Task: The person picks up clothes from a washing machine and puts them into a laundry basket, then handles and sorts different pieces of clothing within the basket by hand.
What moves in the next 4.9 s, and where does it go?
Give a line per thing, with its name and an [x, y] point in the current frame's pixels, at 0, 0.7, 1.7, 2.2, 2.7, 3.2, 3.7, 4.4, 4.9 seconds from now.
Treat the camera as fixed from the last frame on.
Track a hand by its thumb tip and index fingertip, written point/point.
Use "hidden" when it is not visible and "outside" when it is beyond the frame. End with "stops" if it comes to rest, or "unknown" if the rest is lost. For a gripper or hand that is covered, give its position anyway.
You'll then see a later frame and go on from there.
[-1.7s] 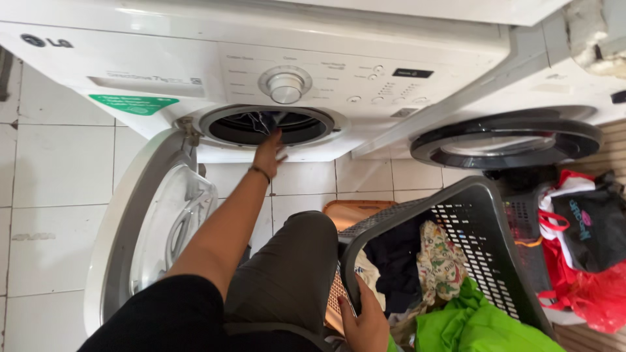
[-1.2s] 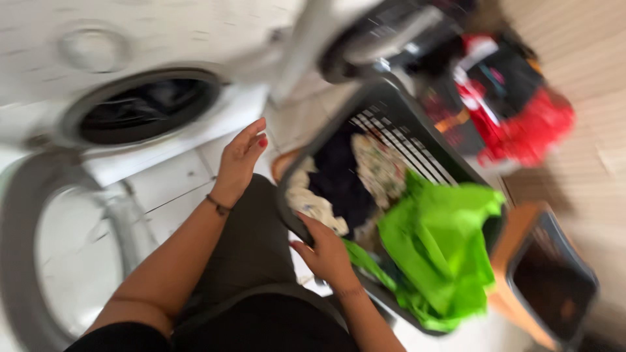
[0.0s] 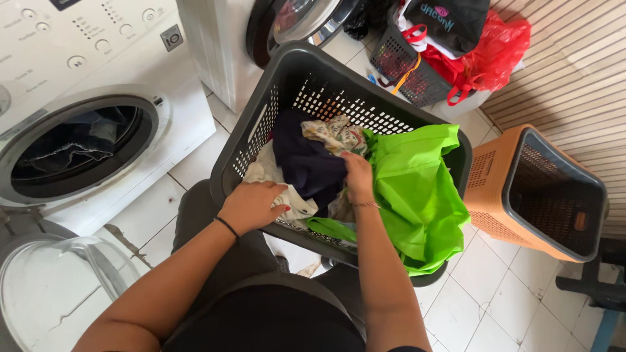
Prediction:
navy blue garment: [310, 164] [330, 201] [305, 170] [349, 191] [349, 210] [304, 186] [318, 190] [347, 160] [322, 191]
left hand: [283, 207]/[284, 186] [261, 200]/[280, 177] [218, 152]/[230, 143] [235, 130]/[248, 103] [310, 207]/[301, 171] [279, 164]/[285, 160] [256, 145]/[262, 135] [374, 162]/[380, 74] [346, 242]/[340, 196]
right hand: [347, 155]/[341, 161] [434, 190]/[402, 195] [395, 189]/[389, 185] [499, 224]/[475, 192] [409, 191]/[399, 187] [318, 223]/[327, 207] [411, 204]/[414, 198] [325, 208]/[329, 200] [389, 205]/[365, 183]

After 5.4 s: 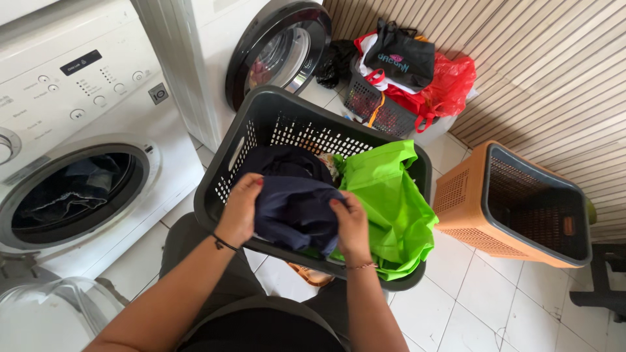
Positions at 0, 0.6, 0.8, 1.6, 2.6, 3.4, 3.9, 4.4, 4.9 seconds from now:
navy blue garment: [291, 200] [327, 221] [298, 214] [298, 227] [304, 225] [297, 207] [311, 212] [293, 221] [282, 220]
left hand: [261, 182]/[265, 182] [260, 193]/[263, 183] [296, 224]/[301, 211] [277, 223]/[290, 212] [286, 218]/[287, 202] [270, 177]/[248, 141] [279, 193]/[285, 190] [283, 182]/[288, 185] [254, 174]/[260, 172]
right hand: [331, 203]/[330, 195] [423, 218]/[430, 199] [318, 245]/[336, 196] [319, 245]/[324, 229] [337, 223]/[332, 203] [345, 199]/[337, 187] [371, 198]/[361, 193] [326, 212]/[329, 214] [314, 214]/[317, 209]

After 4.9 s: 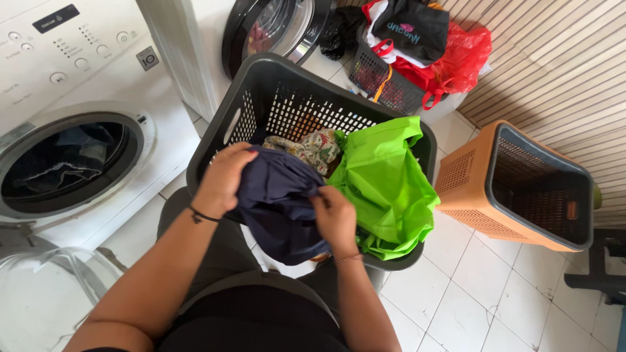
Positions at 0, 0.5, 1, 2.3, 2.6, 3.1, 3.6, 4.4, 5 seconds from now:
navy blue garment: [281, 203] [299, 191] [289, 202] [287, 195] [285, 193] [294, 196] [283, 186] stops
left hand: [252, 154]/[258, 153] [298, 205]/[288, 192] [258, 172]/[258, 183] [264, 190]/[266, 200] [262, 189]/[265, 199] [270, 192]/[264, 189] [269, 199]/[269, 205] [244, 168]/[246, 176] [262, 191]/[261, 202]
right hand: [314, 198]/[317, 192] [330, 200]/[324, 196] [335, 194]/[336, 199] [292, 221]/[301, 215] [299, 218]/[300, 214] [335, 198]/[338, 198] [289, 211]/[290, 204] [319, 213]/[319, 212] [288, 217]/[295, 214]

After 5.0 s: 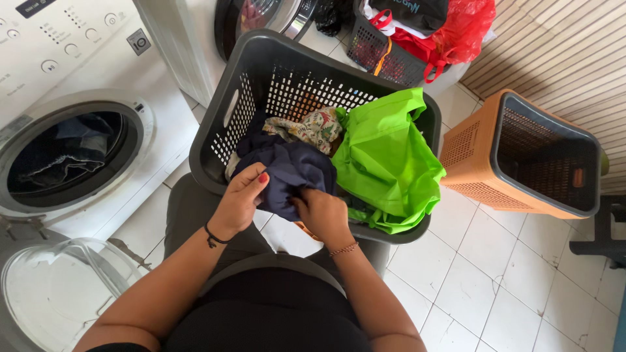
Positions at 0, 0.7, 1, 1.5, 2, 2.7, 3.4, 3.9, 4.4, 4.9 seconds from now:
navy blue garment: [289, 171] [303, 179] [289, 173] [284, 175] [283, 173] [277, 163] [280, 172] [283, 163] [276, 167] [281, 160]
left hand: [265, 175]/[266, 187] [265, 171]/[266, 181] [301, 207]/[298, 192] [253, 159]/[256, 160] [266, 166]/[268, 179] [291, 200]/[280, 194] [255, 155]/[257, 159] [271, 163]/[272, 163] [247, 153]/[262, 155] [281, 176]/[288, 177]
right hand: [294, 201]/[300, 197] [358, 193]/[351, 178] [326, 191]/[334, 188] [311, 200]/[318, 194] [310, 194]/[305, 185] [298, 184]/[312, 180] [314, 175]/[320, 171] [282, 188]/[290, 169] [281, 183]/[282, 177] [283, 191]/[287, 191]

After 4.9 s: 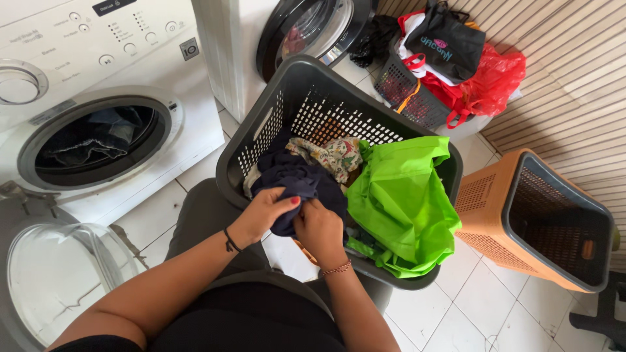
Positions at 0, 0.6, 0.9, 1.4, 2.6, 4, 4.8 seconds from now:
navy blue garment: [298, 184] [319, 193] [326, 192] [284, 184] [296, 186] [308, 196] [291, 185]
left hand: [296, 199]/[302, 201] [305, 228]/[304, 180] [310, 202]/[306, 180] [251, 161]/[261, 162] [288, 185]/[288, 181] [271, 172]/[275, 163] [264, 158]/[271, 163]
right hand: [296, 214]/[299, 214] [368, 201]/[370, 203] [356, 196]/[368, 195] [299, 209]/[304, 209] [301, 201]/[300, 200] [365, 195]/[371, 192] [303, 206]/[306, 201]

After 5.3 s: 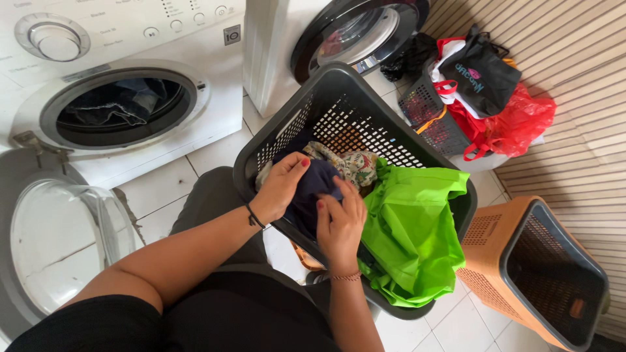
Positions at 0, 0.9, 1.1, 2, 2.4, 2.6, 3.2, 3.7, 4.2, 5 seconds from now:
navy blue garment: [311, 188] [321, 188] [324, 185] [321, 181] [325, 188] [325, 186] [325, 191] [320, 181] [324, 182] [332, 201]
left hand: [307, 162]/[311, 169] [325, 171]/[327, 176] [327, 175]/[329, 180] [327, 206]/[327, 199] [311, 179]/[313, 186] [314, 182]/[315, 190] [308, 169]/[309, 177] [313, 182]/[299, 199] [315, 187]/[304, 198] [311, 192]/[316, 183]
right hand: [321, 205]/[321, 198] [325, 201]/[327, 194] [323, 208]/[327, 199] [341, 210]/[348, 208] [332, 209]/[338, 197] [327, 208]/[337, 197] [319, 221]/[326, 214] [322, 210]/[327, 205] [325, 212]/[329, 202] [351, 241]/[359, 231]

